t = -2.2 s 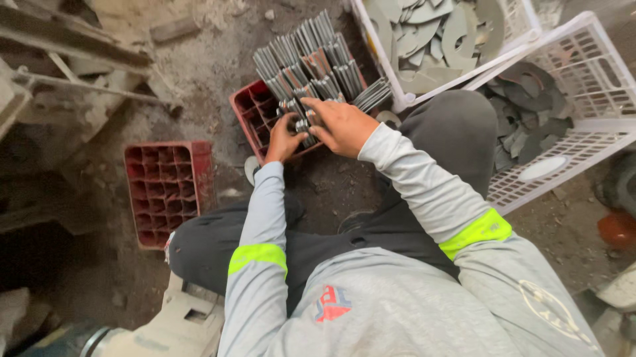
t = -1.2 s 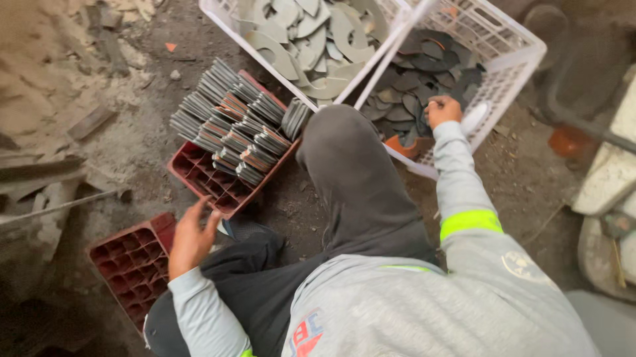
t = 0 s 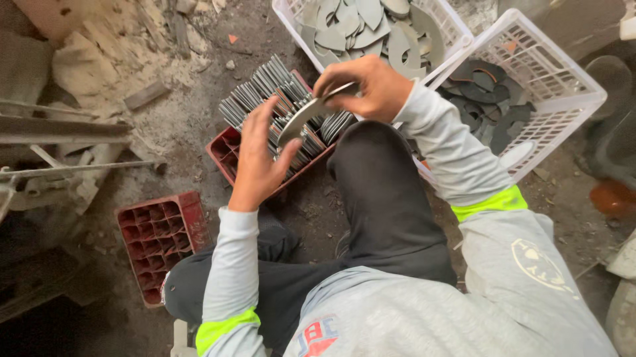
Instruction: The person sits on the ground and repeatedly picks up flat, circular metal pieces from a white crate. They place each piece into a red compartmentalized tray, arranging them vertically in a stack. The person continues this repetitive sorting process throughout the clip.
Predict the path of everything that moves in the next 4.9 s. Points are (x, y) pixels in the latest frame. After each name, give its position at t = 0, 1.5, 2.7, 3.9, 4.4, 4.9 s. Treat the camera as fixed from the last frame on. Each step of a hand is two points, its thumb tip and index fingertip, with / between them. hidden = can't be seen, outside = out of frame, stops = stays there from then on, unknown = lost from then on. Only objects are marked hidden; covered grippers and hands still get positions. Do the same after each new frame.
bunch of gray curved metal plates: (308, 113) (279, 129) (240, 161) (239, 176) (255, 177) (267, 160)
orange curved metal plate: hidden hidden hidden (431, 164) (499, 58) (231, 113)
left hand: (291, 142)/(277, 114) (298, 166)/(282, 147) (221, 159)/(216, 135) (217, 164)/(211, 147) (223, 162)/(225, 157) (230, 157)/(232, 148)
right hand: (335, 100)/(325, 89) (285, 109)/(283, 112) (264, 183)/(258, 161) (418, 163)/(432, 154) (547, 57)/(550, 50) (296, 107)/(305, 119)

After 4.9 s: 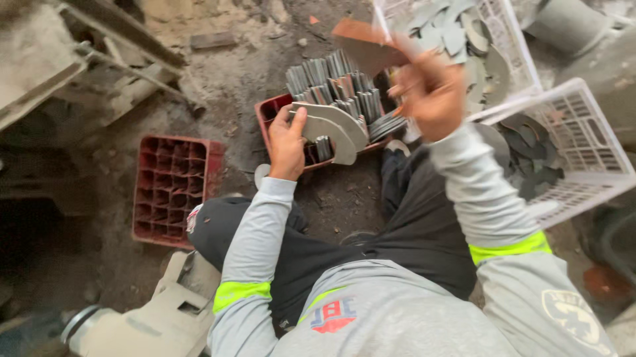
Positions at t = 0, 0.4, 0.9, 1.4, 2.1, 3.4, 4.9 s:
bunch of gray curved metal plates: (331, 125) (318, 148) (304, 121) (307, 130) (310, 141) (320, 146) (329, 150)
orange curved metal plate: (368, 47) (317, 117) (310, 122) (311, 131) (313, 140) (323, 145) (332, 149)
left hand: (301, 108)/(304, 102) (280, 117)/(288, 102) (291, 113)/(290, 97) (303, 122)/(301, 106) (308, 134)/(307, 121) (319, 153)/(315, 134) (296, 153)/(278, 155)
right hand: (411, 70)/(410, 85) (333, 125)/(325, 111) (325, 140)/(313, 120) (322, 154)/(313, 114) (351, 121)/(349, 99) (345, 131)/(339, 113) (351, 144)/(348, 125)

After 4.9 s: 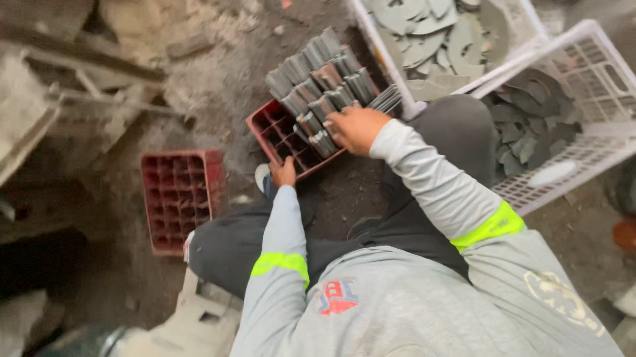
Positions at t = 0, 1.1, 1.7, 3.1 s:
gray curved metal plate: hidden hidden outside (304, 148)
left hand: (290, 151)/(273, 155) (257, 163)/(247, 143) (283, 148)/(275, 130) (296, 130)/(311, 130)
right hand: (337, 140)/(332, 120) outside (378, 28)/(396, 1) (318, 135)/(299, 120)

